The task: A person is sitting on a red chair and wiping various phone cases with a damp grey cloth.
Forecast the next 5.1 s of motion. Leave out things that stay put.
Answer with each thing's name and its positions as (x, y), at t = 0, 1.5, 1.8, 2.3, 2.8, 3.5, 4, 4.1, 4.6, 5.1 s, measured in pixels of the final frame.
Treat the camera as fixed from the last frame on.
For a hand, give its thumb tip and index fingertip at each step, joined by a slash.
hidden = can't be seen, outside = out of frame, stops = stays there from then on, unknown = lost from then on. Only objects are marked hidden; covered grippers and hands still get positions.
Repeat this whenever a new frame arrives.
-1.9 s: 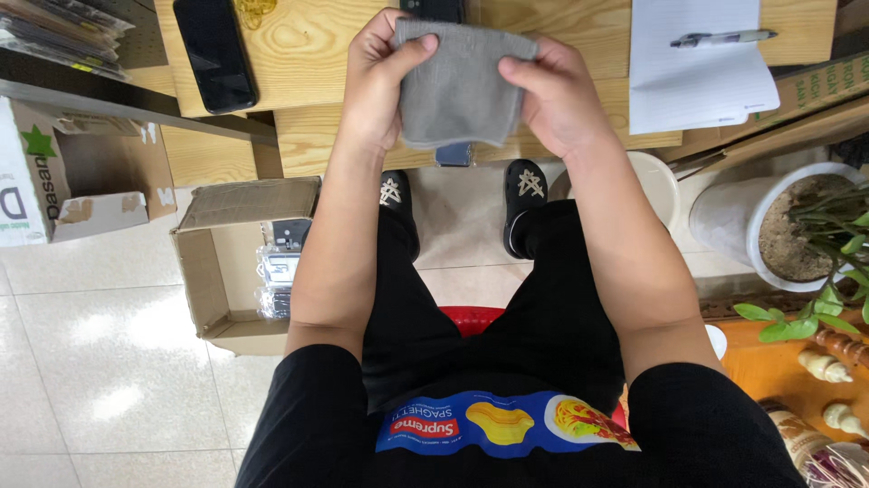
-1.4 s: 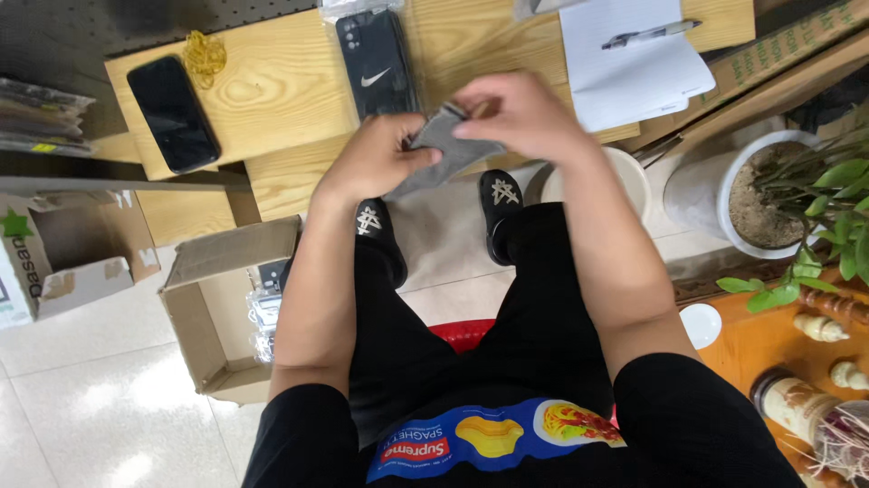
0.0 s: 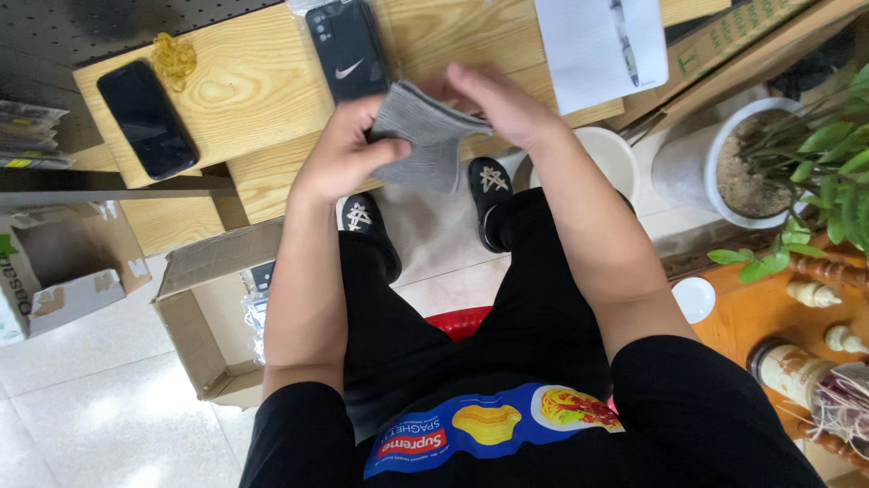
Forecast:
grey cloth: (424, 138) (443, 58) (438, 66) outside (481, 46) (423, 44) (394, 106) (387, 121) (458, 91) (395, 77)
blue phone case in clear plastic bag: hidden (373, 126) (375, 132) (421, 103) (412, 26) (419, 124) (370, 67) (358, 71) (370, 79) (383, 100)
left hand: (412, 153)/(409, 147) (407, 146)/(350, 114) (398, 153)/(351, 122) (456, 170)/(417, 140) (450, 138)/(390, 67) (444, 161)/(429, 84) (340, 106)/(356, 72) (327, 102)/(335, 69) (350, 88)/(341, 51) (348, 106)/(402, 76)
right hand: (450, 77)/(420, 113) outside outside outside (441, 61)/(451, 54) (416, 102)/(410, 32) (370, 172)/(354, 121) (366, 189)/(344, 142) (492, 69)/(480, 65) (383, 160)/(368, 96)

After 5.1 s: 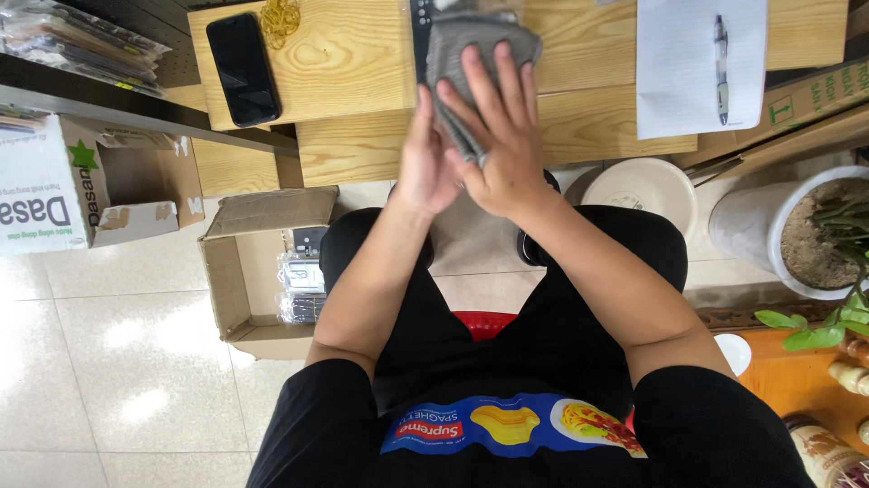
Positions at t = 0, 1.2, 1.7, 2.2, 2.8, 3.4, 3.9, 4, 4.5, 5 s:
grey cloth: (475, 75) (491, 137) (500, 135) (542, 90) (484, 151) (524, 98) (497, 101) (521, 81) (504, 96) (527, 83)
blue phone case in clear plastic bag: (459, 95) (397, 48) (406, 69) (440, 83) (402, 65) (415, 65) (450, 85) (471, 98) (414, 65) (471, 90)
left hand: (425, 95)/(481, 75) (445, 85)/(446, 92) (455, 102)/(451, 100) (484, 120)/(476, 99) (437, 107)/(429, 76) (426, 112)/(403, 60) (471, 118)/(449, 62) (489, 136)/(464, 67) (436, 80)/(407, 47) (500, 129)/(469, 65)
right hand: (445, 152)/(445, 88) (507, 134)/(494, 102) (507, 137)/(490, 101) (559, 93)/(537, 65) (498, 145)/(491, 112) (532, 117)/(520, 76) (499, 136)/(489, 87) (522, 116)/(511, 63) (519, 137)/(507, 91) (526, 103)/(518, 52)

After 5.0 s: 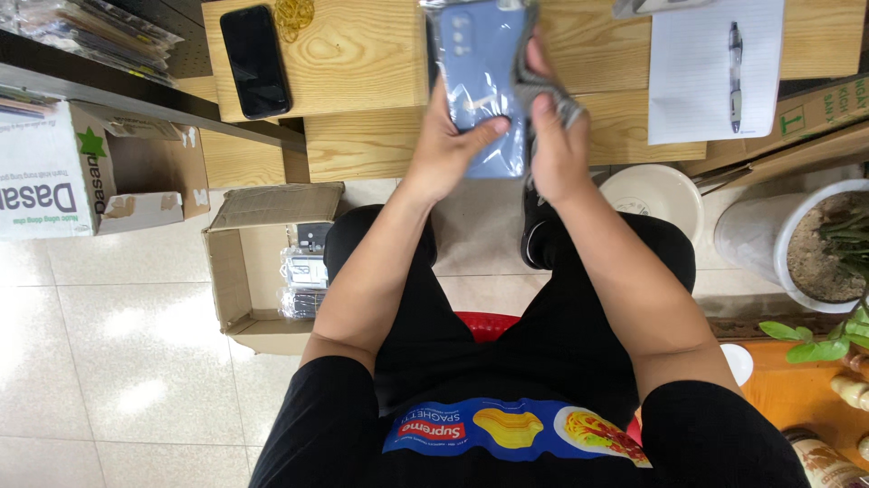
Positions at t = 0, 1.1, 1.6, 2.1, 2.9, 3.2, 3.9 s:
grey cloth: (540, 84) (504, 90) (566, 57) (439, 170) (556, 82) (476, 162) (520, 113)
blue phone case in clear plastic bag: (483, 89) (496, 82) (514, 120) (428, 67) (491, 102) (428, 65) (474, 93)
left hand: (511, 129)/(481, 64) (458, 93)/(505, 79) (500, 132)/(511, 93) (409, 62)/(431, 41) (489, 100)/(478, 52) (424, 60)/(397, 24) (483, 102)/(457, 49)
right hand: (539, 103)/(532, 52) (471, 134)/(469, 86) (580, 55)/(573, 14) (442, 211)/(429, 165) (586, 74)/(577, 54) (492, 155)/(474, 135) (526, 131)/(505, 82)

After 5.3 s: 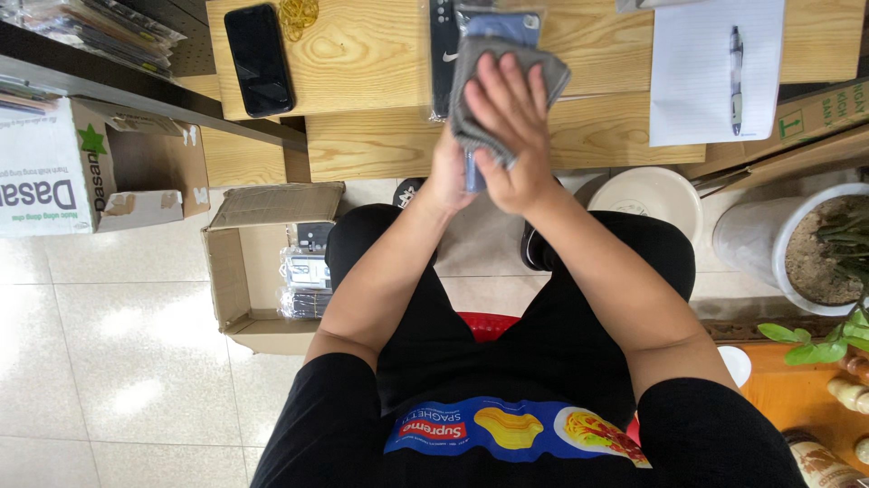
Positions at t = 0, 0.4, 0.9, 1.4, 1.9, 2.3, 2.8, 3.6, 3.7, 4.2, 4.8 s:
grey cloth: (502, 95) (550, 63) (554, 69) (560, 84) (528, 106) (480, 133) (519, 126) (531, 96) (546, 85) (494, 115) (572, 69)
blue phone case in clear plastic bag: (489, 95) (511, 128) (443, 70) (460, 66) (432, 65) (393, 52) (426, 64) (436, 72) (451, 75) (442, 62) (483, 92)
left hand: (467, 112)/(507, 88) (504, 143)/(527, 101) (440, 109)/(426, 54) (488, 102)/(483, 74) (472, 96)/(472, 87) (438, 78)/(437, 82) (465, 94)/(440, 58) (476, 103)/(464, 77) (487, 114)/(480, 94) (436, 75)/(434, 40) (472, 120)/(477, 70)
right hand: (478, 153)/(475, 93) (549, 74)/(545, 26) (584, 62)/(567, 71) (572, 92)/(555, 66) (531, 111)/(518, 82) (481, 151)/(469, 119) (544, 115)/(533, 92) (533, 109)/(532, 61) (555, 93)/(547, 49) (498, 153)/(488, 102) (599, 67)/(594, 59)

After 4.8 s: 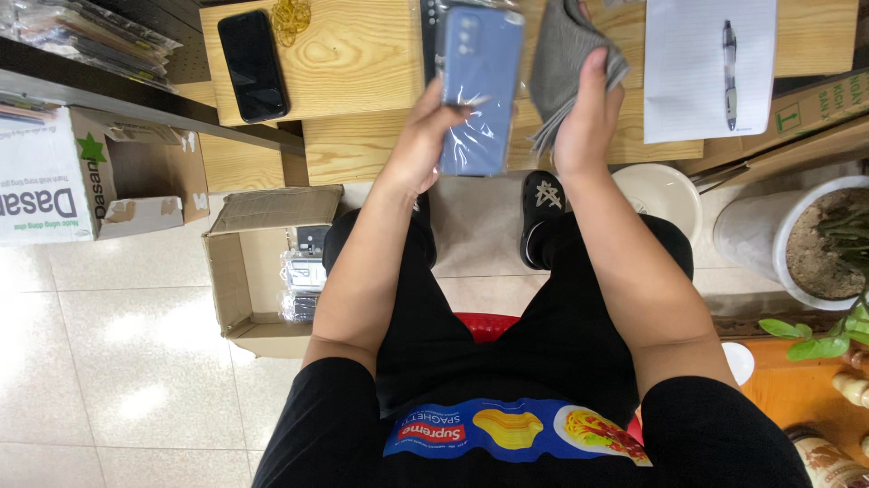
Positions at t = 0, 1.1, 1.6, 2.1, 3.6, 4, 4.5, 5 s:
grey cloth: (568, 68) (561, 72) (438, 170) (554, 90) (504, 82) (538, 73) (494, 98) (499, 107)
blue phone case in clear plastic bag: (478, 92) (489, 105) (427, 66) (510, 139) (472, 146) (473, 142) hidden hidden
left hand: (468, 121)/(473, 70) (476, 119)/(496, 63) (418, 64)/(411, 32) (506, 120)/(521, 80) (489, 139)/(496, 103) (488, 126)/(492, 82) (492, 133)/(502, 138) (489, 145)/(500, 139)
right hand: (594, 65)/(590, 57) (597, 71)/(568, 56) (440, 210)/(432, 164) (577, 100)/(550, 43) (502, 106)/(490, 82) (538, 96)/(532, 62) (462, 157)/(452, 116) (464, 179)/(451, 142)

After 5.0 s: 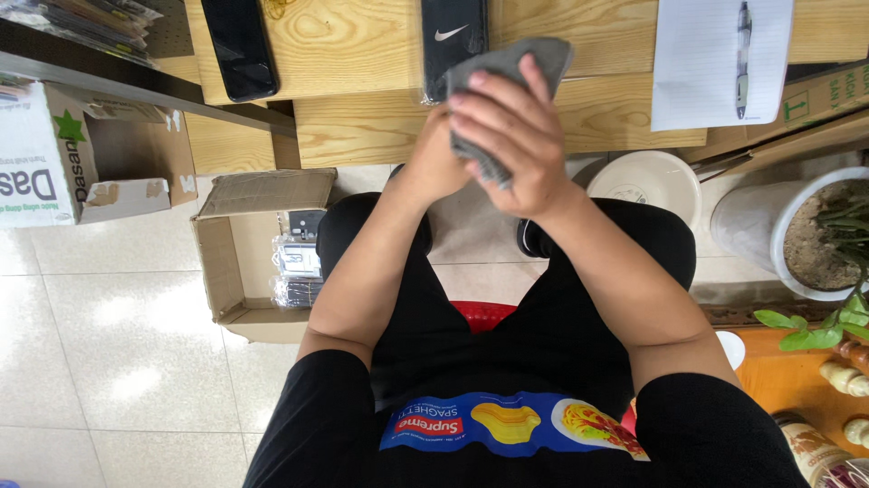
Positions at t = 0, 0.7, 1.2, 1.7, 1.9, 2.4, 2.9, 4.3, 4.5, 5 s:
grey cloth: (502, 92) (562, 62) (575, 50) (494, 81) (485, 91) (547, 77) (499, 79) (517, 72) (543, 76) (481, 94)
blue phone case in clear plastic bag: hidden (469, 118) (450, 108) (469, 150) (469, 169) (475, 145) (477, 148) (473, 159) (476, 163) (467, 180)
left hand: (489, 132)/(500, 125) (485, 110)/(483, 54) (462, 101)/(441, 19) (486, 135)/(490, 77) (493, 132)/(503, 106) (476, 136)/(472, 40) (488, 142)/(492, 43) (481, 154)/(487, 65) (480, 155)/(496, 60) (486, 150)/(495, 123)
right hand: (463, 170)/(450, 129) (609, 35)/(587, 44) (570, 59)/(586, 42) (498, 111)/(485, 68) (472, 139)/(455, 91) (554, 77)/(557, 60) (501, 109)/(495, 56) (523, 93)/(512, 48) (555, 65)/(547, 89) (473, 150)/(447, 103)

